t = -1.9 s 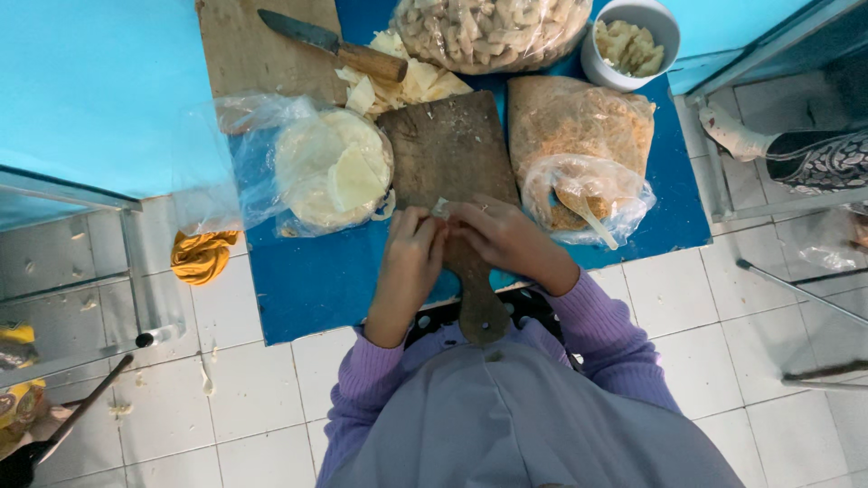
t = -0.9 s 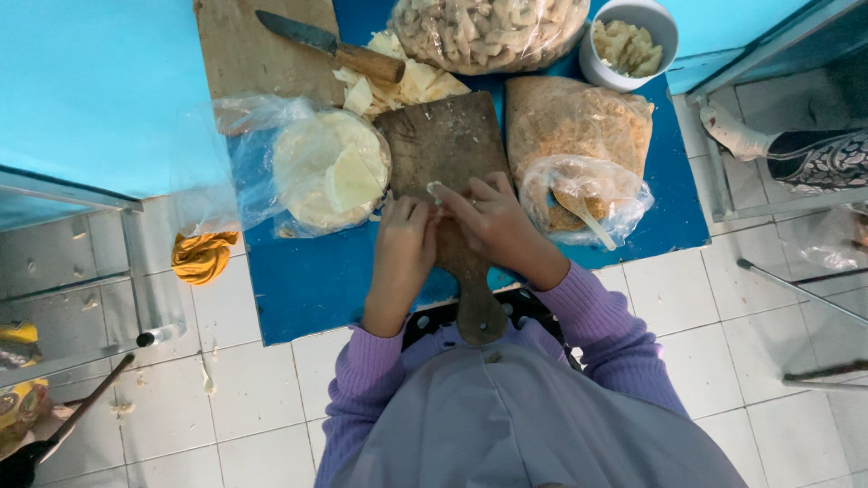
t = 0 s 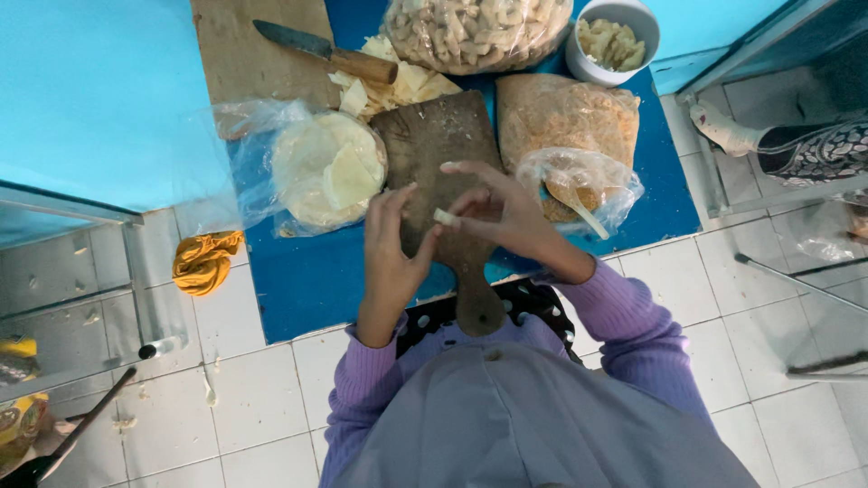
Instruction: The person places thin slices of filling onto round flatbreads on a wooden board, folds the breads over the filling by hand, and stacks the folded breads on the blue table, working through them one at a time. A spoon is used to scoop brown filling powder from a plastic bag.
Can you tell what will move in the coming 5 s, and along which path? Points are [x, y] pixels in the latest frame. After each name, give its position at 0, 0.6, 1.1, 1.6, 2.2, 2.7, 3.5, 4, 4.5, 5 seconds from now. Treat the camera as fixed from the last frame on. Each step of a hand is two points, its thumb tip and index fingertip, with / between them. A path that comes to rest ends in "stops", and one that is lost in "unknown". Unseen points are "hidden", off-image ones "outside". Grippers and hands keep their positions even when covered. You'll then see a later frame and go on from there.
thin pale wrapper slice: hidden hidden hidden hidden hidden hidden [431, 219] [415, 224] [458, 214] [456, 208]
thin pale wrapper slice: hidden hidden hidden hidden hidden hidden hidden [471, 159] [461, 179] [461, 179]
thin pale wrapper slice: hidden hidden hidden hidden hidden [458, 224] [453, 162] stops
left hand: [435, 226]/[413, 185] [345, 229]/[334, 214] [353, 237]/[362, 225] [431, 239]/[430, 234] [446, 236]/[440, 230] [435, 233]/[432, 233] [440, 238]/[434, 237] [399, 226]/[401, 230] [451, 235]/[444, 232] [436, 227]/[425, 215]
right hand: [456, 221]/[446, 166] [421, 119]/[412, 64] [371, 187]/[347, 150] [453, 238]/[456, 193] [458, 246]/[463, 207] [476, 225]/[480, 185] [450, 249]/[456, 201] [480, 183]/[483, 167] [472, 221]/[483, 182] [472, 205]/[469, 154]

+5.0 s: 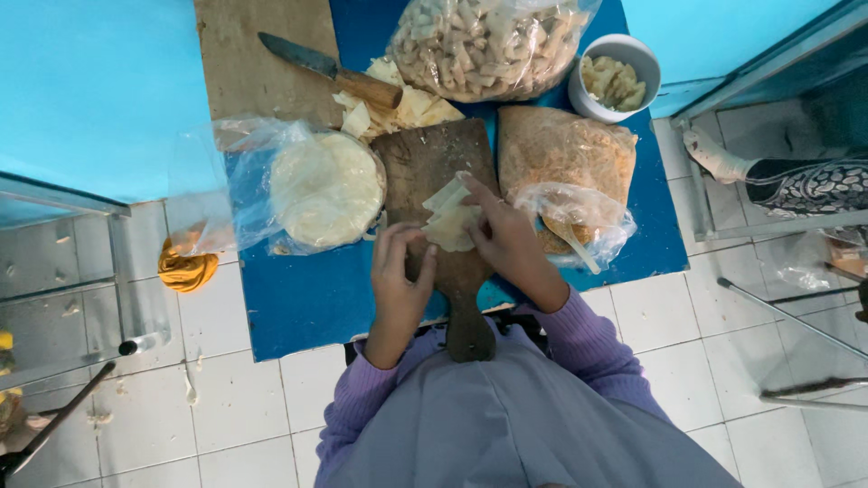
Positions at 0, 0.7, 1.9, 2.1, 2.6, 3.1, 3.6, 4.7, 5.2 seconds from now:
left hand: [431, 248]/[421, 236] [450, 245]/[455, 223] [445, 256]/[448, 231] [445, 257]/[452, 226] [443, 259]/[450, 229] [445, 257]/[453, 225] [446, 257]/[453, 227] [435, 244]/[431, 220] [436, 236]/[427, 221]
right hand: [468, 227]/[468, 177] [600, 125]/[602, 111] [494, 238]/[463, 207] [492, 232]/[480, 205] [489, 232]/[463, 205] [500, 213]/[472, 182] [498, 207]/[477, 178] [589, 254]/[599, 243] [573, 252]/[592, 238]

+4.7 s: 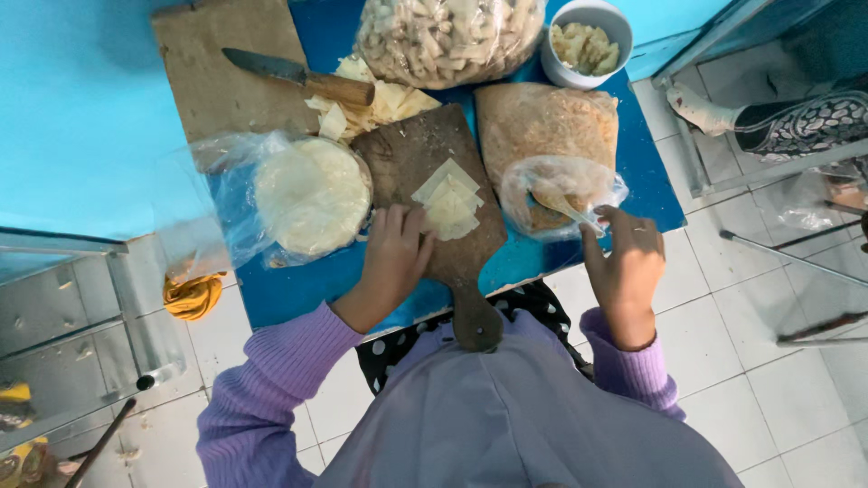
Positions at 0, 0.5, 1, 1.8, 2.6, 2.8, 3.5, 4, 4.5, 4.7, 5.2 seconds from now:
thin pale wrapper slice: [452, 217] [451, 223] [445, 236] [440, 235] [451, 238] [451, 237] [447, 232] [444, 227] [445, 223] stops
pale plastic spoon: [570, 210] [550, 216] [575, 200] [491, 233] [577, 218] [567, 211] [573, 218] stops
left hand: [431, 237]/[424, 213] [430, 228]/[419, 214] [427, 243]/[419, 229] [429, 247]/[420, 225] [434, 244]/[424, 227] [433, 245]/[431, 240] [439, 253]/[443, 238] [443, 259]/[443, 246] [437, 246]/[440, 237] [436, 247]/[442, 237] [434, 237]/[439, 230]
right hand: [585, 224]/[594, 212] [570, 225]/[587, 208] [586, 212]/[598, 206] [533, 233]/[550, 221] [600, 234]/[629, 225] [563, 230]/[574, 214] [458, 244]/[468, 211] [461, 257]/[459, 230] [455, 244]/[457, 216] [454, 241]/[452, 221] [454, 234]/[450, 204]

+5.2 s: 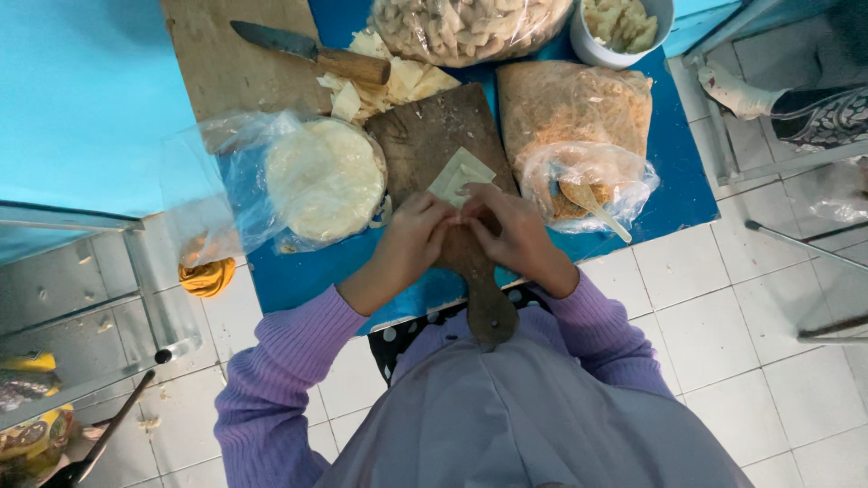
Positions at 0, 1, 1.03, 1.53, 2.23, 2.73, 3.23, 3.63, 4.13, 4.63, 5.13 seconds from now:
thin pale wrapper slice: [457, 205] [459, 192] [461, 191] [475, 218] hidden hidden hidden hidden hidden hidden hidden
thin pale wrapper slice: [468, 178] [468, 178] [468, 178] [468, 178] [468, 178] [468, 178] [463, 201] [457, 216] [454, 223] [456, 221] [462, 215]
pale plastic spoon: [595, 207] [595, 207] [595, 207] [595, 207] [595, 207] [587, 202] [582, 191] [601, 199] [468, 215] [548, 218] [605, 211]
left hand: [448, 224]/[454, 216] [450, 203]/[445, 169] [454, 207]/[447, 169] [472, 228]/[441, 167] [446, 211]/[432, 186] [443, 207]/[432, 188] [440, 207]/[431, 189] [436, 227]/[428, 200] [439, 232]/[435, 205] [442, 226]/[430, 206] [452, 235]/[448, 230]
right hand: [469, 221]/[466, 190] [470, 200]/[474, 159] [470, 202]/[478, 157] [486, 224]/[480, 162] [633, 143]/[659, 115] [600, 218]/[619, 199] [603, 199]/[621, 186] [630, 205]/[659, 190] [514, 227]/[533, 216] [585, 232]/[608, 232] [494, 233]/[500, 209]

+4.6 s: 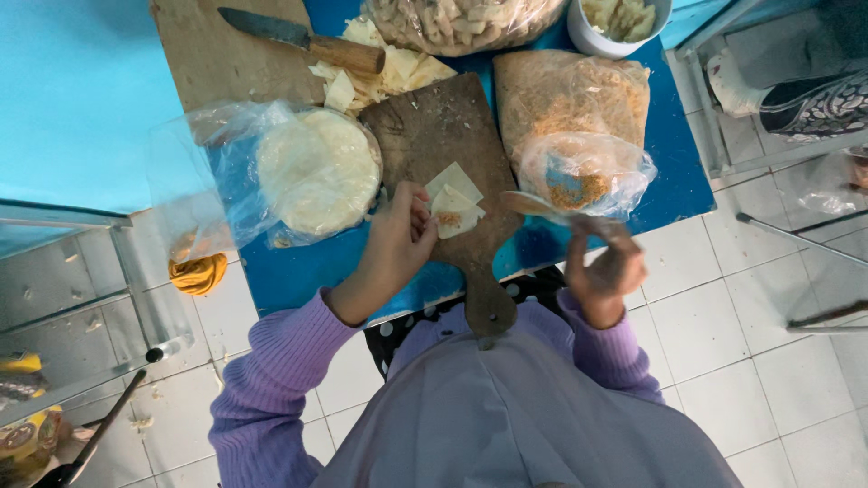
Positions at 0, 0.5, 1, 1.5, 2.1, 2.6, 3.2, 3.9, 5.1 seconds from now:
thin pale wrapper slice: [453, 213] [459, 207] [457, 204] [453, 202] [453, 204] [453, 204] [450, 201] [449, 192] [443, 170]
pale plastic spoon: [545, 210] [602, 203] stops
left hand: [437, 219]/[426, 199] [448, 228]/[444, 223] [451, 232]/[453, 222] [449, 234]/[453, 220] [453, 234]/[453, 224] [447, 231]/[451, 220] [445, 231]/[450, 217] [440, 214]/[446, 204] [436, 192]/[435, 171]
right hand: [582, 224]/[605, 224] [490, 225]/[496, 201] [470, 222]/[481, 184] [470, 240]/[471, 206] [469, 233]/[463, 203] [466, 234]/[463, 200] [466, 225]/[460, 200] [461, 215]/[451, 188] [466, 208]/[448, 167]

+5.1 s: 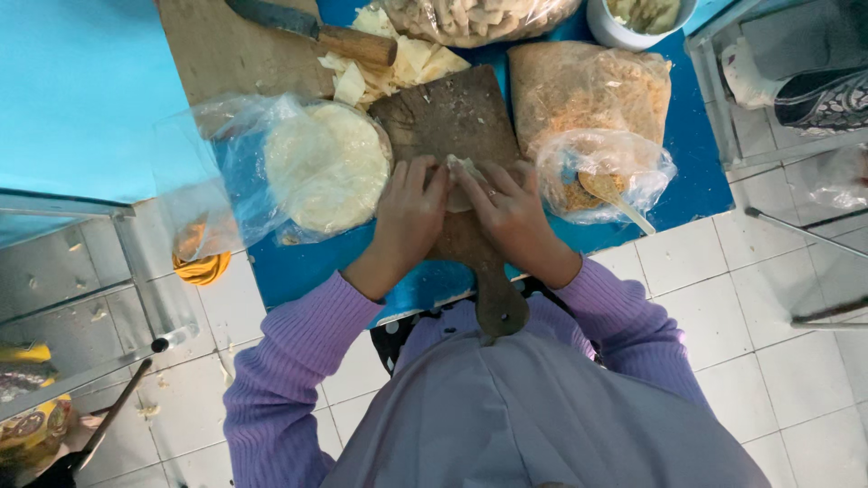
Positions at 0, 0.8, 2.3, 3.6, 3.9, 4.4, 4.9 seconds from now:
thin pale wrapper slice: [456, 167] [482, 190] hidden hidden hidden hidden hidden
pale plastic spoon: [617, 202] [617, 202] [621, 173] [592, 204] [484, 205] [488, 202] [618, 196]
left hand: [445, 187]/[445, 166] [455, 202]/[455, 170] [440, 192]/[434, 183] [433, 212]/[429, 184] [430, 212]/[428, 181] [437, 208]/[427, 194] [444, 215]/[441, 204]
right hand: [476, 203]/[459, 163] [488, 199]/[494, 129] [647, 196]/[663, 191] [628, 209]/[655, 198] [525, 207]/[540, 195] [542, 228]/[559, 230] [574, 207]/[589, 189]

